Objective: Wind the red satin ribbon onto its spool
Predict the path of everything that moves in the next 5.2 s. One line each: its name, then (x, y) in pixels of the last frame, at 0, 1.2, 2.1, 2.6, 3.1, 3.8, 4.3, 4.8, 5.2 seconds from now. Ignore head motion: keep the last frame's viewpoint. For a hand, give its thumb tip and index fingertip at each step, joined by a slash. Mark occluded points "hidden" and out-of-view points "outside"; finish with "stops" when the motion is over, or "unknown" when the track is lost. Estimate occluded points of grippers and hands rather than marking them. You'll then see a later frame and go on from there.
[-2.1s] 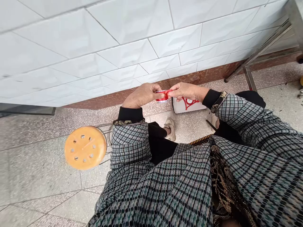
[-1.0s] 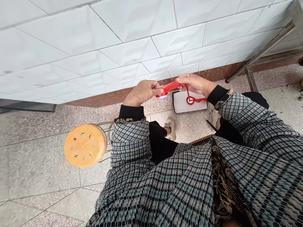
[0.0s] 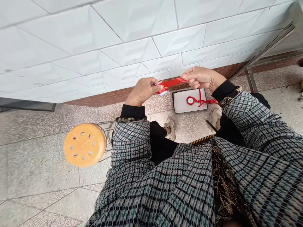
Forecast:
spool of red satin ribbon: (161, 88) (172, 83) (178, 74) (170, 65) (172, 66) (166, 64) (162, 59) (150, 57) (132, 52)
left hand: (165, 88)/(160, 91) (171, 82)/(167, 86) (174, 78)/(172, 78) (165, 65)/(168, 70) (168, 66)/(171, 70) (161, 66)/(167, 71) (155, 66)/(161, 64) (141, 65)/(151, 64) (122, 61)/(127, 60)
right hand: (178, 78)/(186, 78) (181, 67)/(191, 70) (172, 80)/(179, 82) (170, 73)/(169, 75) (176, 80)/(175, 80) (179, 89)/(177, 89) (178, 79)/(178, 80) (181, 88)/(181, 86) (195, 103)/(190, 101)

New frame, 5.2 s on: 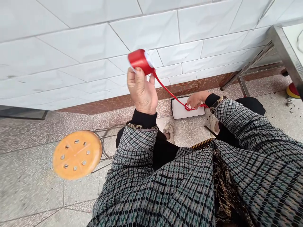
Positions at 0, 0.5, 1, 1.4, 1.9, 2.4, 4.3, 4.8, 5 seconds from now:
spool of red satin ribbon: (141, 62) (165, 71) (174, 75) (171, 73) (166, 65) (176, 69) (173, 114) (172, 112) (176, 113)
left hand: (133, 69)/(136, 68) (162, 71)/(166, 73) (171, 77)/(174, 77) (167, 76)/(171, 73) (170, 72)/(168, 68) (179, 74)/(175, 73) unknown
right hand: (193, 108)/(189, 106) (162, 79)/(163, 78) (170, 81)/(172, 83) (177, 91)/(175, 89) (176, 94)/(174, 94) (181, 87)/(184, 85) (189, 113)/(188, 110) (194, 97)/(195, 100) (179, 106)/(180, 110)

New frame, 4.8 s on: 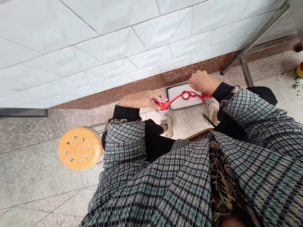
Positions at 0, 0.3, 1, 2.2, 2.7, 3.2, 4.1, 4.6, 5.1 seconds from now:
spool of red satin ribbon: (162, 105) (168, 105) (170, 106) (180, 26) (177, 27) (181, 32) (183, 44) (184, 40) (184, 39)
left hand: (164, 109)/(163, 110) (168, 110)/(170, 106) (170, 109)/(178, 85) (183, 45)/(182, 49) (180, 42)/(173, 56) (183, 48)/(180, 64) (185, 59)/(177, 70) (182, 60)/(178, 59) (183, 65)/(177, 68)
right hand: (188, 86)/(189, 89) (171, 97)/(172, 101) (166, 105)/(169, 107) (178, 31)/(180, 39) (177, 36)/(178, 43) (179, 29)/(186, 42) (184, 37)/(189, 41) (185, 30)/(191, 35) (182, 32)/(190, 33)

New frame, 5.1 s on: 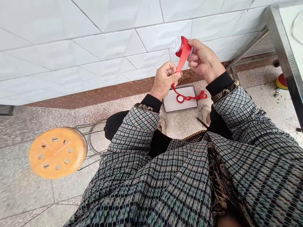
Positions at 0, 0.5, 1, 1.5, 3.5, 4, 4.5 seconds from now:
spool of red satin ribbon: (183, 47) (183, 52) (181, 57) (177, 77) (185, 62) (183, 59) (183, 59)
left hand: (181, 70)/(175, 72) (183, 79)/(175, 85) (181, 78)/(176, 89) (176, 75)/(176, 81) (188, 85)/(186, 72) (184, 75)/(181, 76) (185, 76)/(178, 78)
right hand: (182, 41)/(188, 43) (181, 44)/(188, 48) (181, 49)/(186, 51) (174, 74)/(180, 74) (185, 53)/(182, 57) (184, 50)/(182, 54) (184, 50)/(182, 52)

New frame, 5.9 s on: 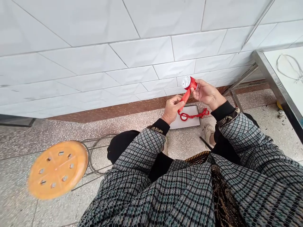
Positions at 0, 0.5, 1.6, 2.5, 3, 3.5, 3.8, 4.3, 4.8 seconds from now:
spool of red satin ribbon: (189, 83) (188, 86) (188, 112) (186, 109) (184, 108) (183, 108) (183, 100) (184, 97) (174, 89)
left hand: (187, 101)/(182, 104) (185, 103)/(181, 105) (174, 106)/(174, 109) (179, 104)/(180, 108) (161, 90)/(164, 93) (168, 93)/(173, 95) (183, 110)/(185, 112) (183, 113)/(188, 112) unknown
right hand: (192, 80)/(189, 79) (189, 82)/(188, 83) (182, 109)/(187, 112) (185, 108)/(187, 111) (181, 107)/(183, 110) (179, 108)/(182, 110) (182, 100)/(183, 103) (183, 93)/(183, 97) (174, 93)/(172, 93)

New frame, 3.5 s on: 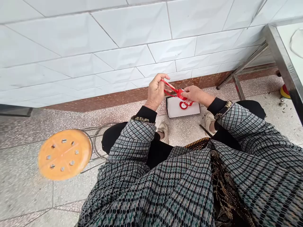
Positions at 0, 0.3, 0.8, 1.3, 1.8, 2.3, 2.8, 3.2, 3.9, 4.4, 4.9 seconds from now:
spool of red satin ribbon: (182, 95) (182, 87) (183, 83) (173, 74) (175, 69) (182, 74) (185, 86) (189, 86) (193, 84) (189, 75) (186, 74)
left hand: (165, 78)/(171, 80) (182, 97)/(184, 99) (182, 101)/(188, 99) unknown
right hand: (178, 95)/(181, 97) (181, 86)/(182, 89) (182, 79)/(182, 83) (172, 79)/(170, 78) (173, 77)/(174, 75) (181, 84)/(181, 81) (192, 88)/(191, 89) (195, 90)/(193, 94) (198, 88)/(195, 91) (188, 84)/(188, 82) (185, 82)/(186, 80)

